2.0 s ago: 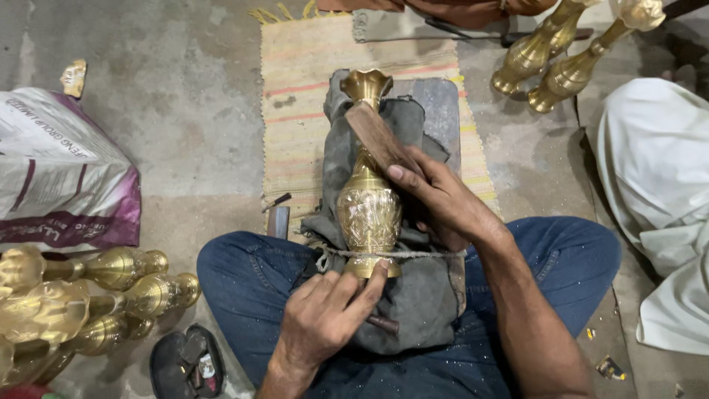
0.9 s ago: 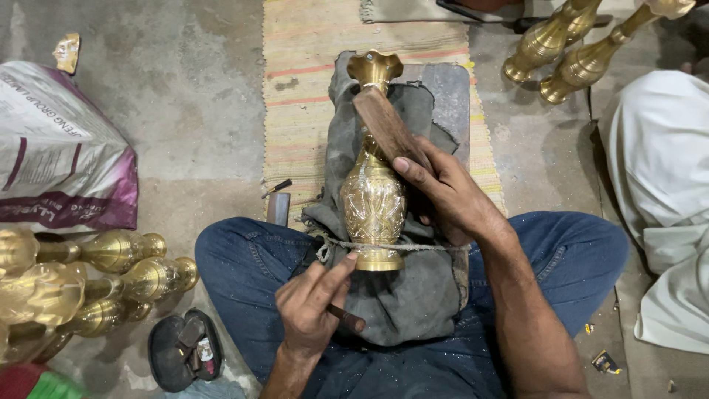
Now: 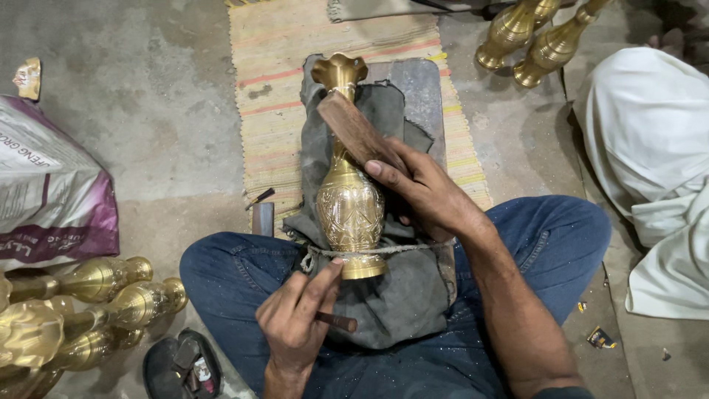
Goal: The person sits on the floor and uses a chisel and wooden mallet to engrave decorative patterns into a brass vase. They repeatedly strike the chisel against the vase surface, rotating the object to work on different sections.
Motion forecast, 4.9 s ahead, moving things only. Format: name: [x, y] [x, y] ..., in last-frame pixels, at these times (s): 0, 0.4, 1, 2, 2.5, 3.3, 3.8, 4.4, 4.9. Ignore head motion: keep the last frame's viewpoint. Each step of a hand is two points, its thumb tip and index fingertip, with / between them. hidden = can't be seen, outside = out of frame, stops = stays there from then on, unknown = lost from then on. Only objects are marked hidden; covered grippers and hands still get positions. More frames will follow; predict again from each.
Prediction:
engraved brass vase: [349, 183] [349, 183] [352, 181] [357, 170] [391, 104] [352, 164] [382, 166] stops
wooden mallet: [369, 145] [368, 145] [366, 142] [334, 132] [419, 149] [416, 214] [414, 307] [375, 267] [403, 296]
dark metal chisel: [328, 319] [338, 325] [328, 316] [332, 251] [340, 256] [326, 268] [314, 308] [306, 225] [350, 232]
thin grey rope: [379, 250] [379, 250] [379, 250] [386, 231] [394, 229] [393, 258] [379, 284] [378, 219] [403, 234]
grey padding cloth: [383, 224] [383, 224] [383, 224] [383, 224] [383, 224] [383, 224] [383, 224] [383, 224] [363, 209]
left hand: [338, 280]/[334, 261] [344, 283]/[348, 264] [343, 277]/[341, 253] [344, 241]/[338, 226] [348, 253]/[344, 246] [357, 265]/[352, 252] [345, 304]/[339, 295] [334, 218]/[319, 206] [374, 242]/[347, 194]
right hand: [371, 167]/[369, 145] [373, 166]/[375, 142] [377, 159]/[370, 143] [347, 144]/[372, 145] [413, 113]/[425, 95] [416, 145]/[380, 145] [402, 302]/[401, 275] [402, 261]/[400, 234] [423, 283]/[433, 265]

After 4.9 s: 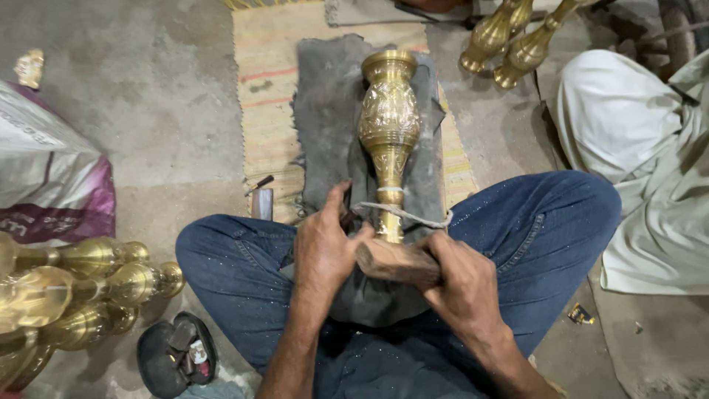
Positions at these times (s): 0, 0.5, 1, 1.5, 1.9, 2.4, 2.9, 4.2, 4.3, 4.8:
wooden mallet: [401, 263] [403, 251] [447, 102] [466, 90] [468, 349] stops
dark metal chisel: [347, 216] [321, 235] [317, 199] [305, 213] [342, 228] [334, 220] [337, 220] [335, 214] [335, 214] [324, 223]
thin grey rope: [399, 212] [392, 208] [386, 217] [386, 217] [398, 209] [406, 202] [413, 214] [402, 212] [406, 213] [398, 215]
left hand: [370, 226]/[344, 180] [344, 235]/[335, 216] [324, 208]/[323, 186] [324, 210]/[327, 198] [352, 220]/[350, 207] [345, 211]/[340, 198] [348, 212]/[345, 198] [346, 205]/[344, 194] [346, 206]/[344, 195] [335, 213]/[333, 204]
right hand: [417, 262]/[426, 243] [421, 267]/[420, 240] [415, 161]/[427, 130] [443, 156]/[459, 111] [542, 282]/[538, 275] [464, 210]/[459, 206] [474, 227]/[474, 218] [538, 232]/[526, 224] [515, 216]/[504, 210] [567, 156]/[555, 152]

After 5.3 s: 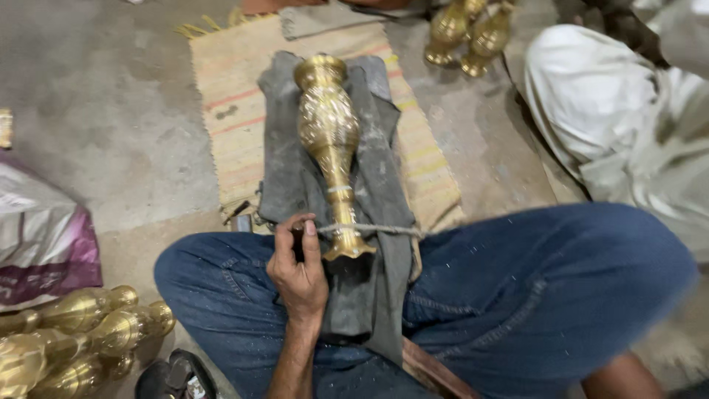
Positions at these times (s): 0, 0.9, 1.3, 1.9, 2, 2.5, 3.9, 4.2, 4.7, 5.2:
wooden mallet: [436, 374] [436, 374] [436, 374] [436, 374] [436, 374] [455, 345] [444, 300] [440, 120] [426, 85] [433, 99]
dark metal chisel: [298, 237] [310, 230] [310, 232] [301, 237] [289, 237] [280, 211] [323, 137] [360, 143] [369, 146] [382, 152]
thin grey rope: [370, 228] [382, 219] [380, 218] [365, 226] stops
left hand: [309, 226]/[308, 218] [321, 220]/[321, 213] [322, 221]/[319, 213] [314, 228]/[314, 218] [299, 230]/[301, 213] [288, 200]/[283, 186] [336, 160]/[325, 132] [360, 170]/[357, 133] [367, 175]/[369, 144] [377, 179]/[380, 147]
right hand: [485, 252]/[472, 235] [440, 203]/[439, 193] [440, 201]/[440, 191] [547, 211]/[557, 203] [591, 213]/[604, 203] [429, 366]/[433, 320] [461, 341]/[442, 308] [439, 210]/[456, 158] [413, 146]/[428, 109] [416, 146]/[433, 128]

